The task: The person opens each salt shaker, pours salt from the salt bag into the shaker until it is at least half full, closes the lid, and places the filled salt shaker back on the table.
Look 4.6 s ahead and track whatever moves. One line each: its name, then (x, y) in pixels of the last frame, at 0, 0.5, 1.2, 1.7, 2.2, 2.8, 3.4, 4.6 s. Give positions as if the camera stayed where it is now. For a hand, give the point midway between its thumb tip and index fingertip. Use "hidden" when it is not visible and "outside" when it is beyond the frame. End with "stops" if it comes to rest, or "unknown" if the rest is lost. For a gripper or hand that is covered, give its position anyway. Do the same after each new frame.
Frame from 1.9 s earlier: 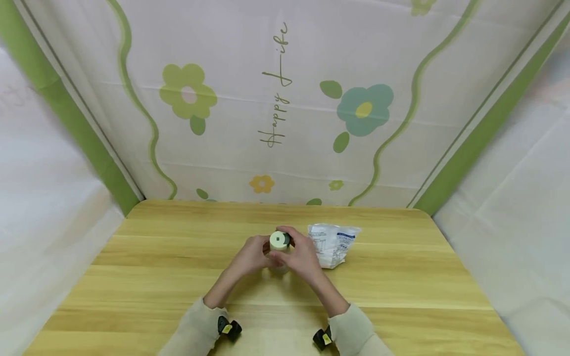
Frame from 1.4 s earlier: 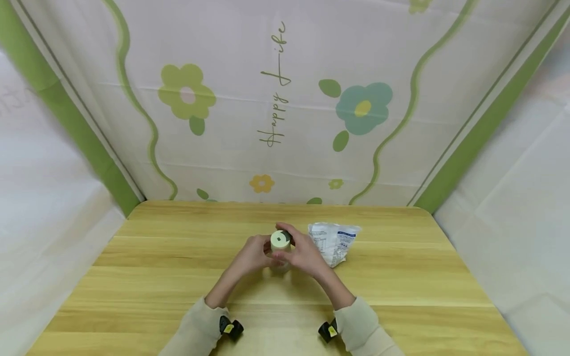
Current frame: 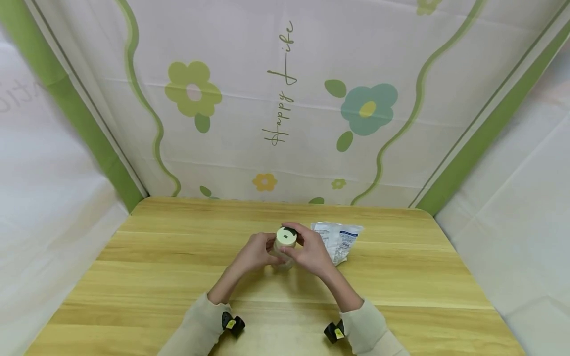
pale green salt shaker lid: (286, 237) (294, 246) (307, 261) (314, 277) (318, 288) (319, 296) stops
right hand: (280, 239) (287, 250) (298, 266) (307, 283) (311, 295) (314, 303) (316, 298) (340, 248)

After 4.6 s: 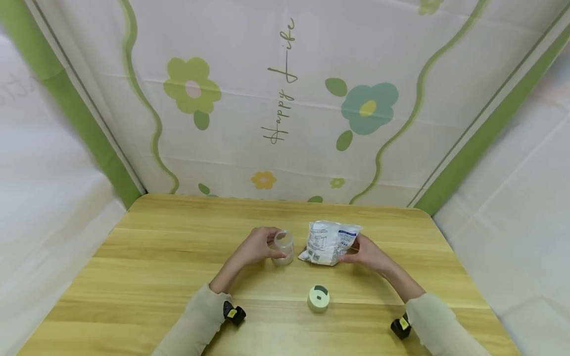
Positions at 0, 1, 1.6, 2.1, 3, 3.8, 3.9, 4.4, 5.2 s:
white salt bag with blue label: (330, 243) (329, 241) (333, 236) (332, 234) (324, 237) (318, 236) stops
right hand: (338, 247) (329, 249) (331, 247) (330, 247) (323, 249) (323, 246) stops

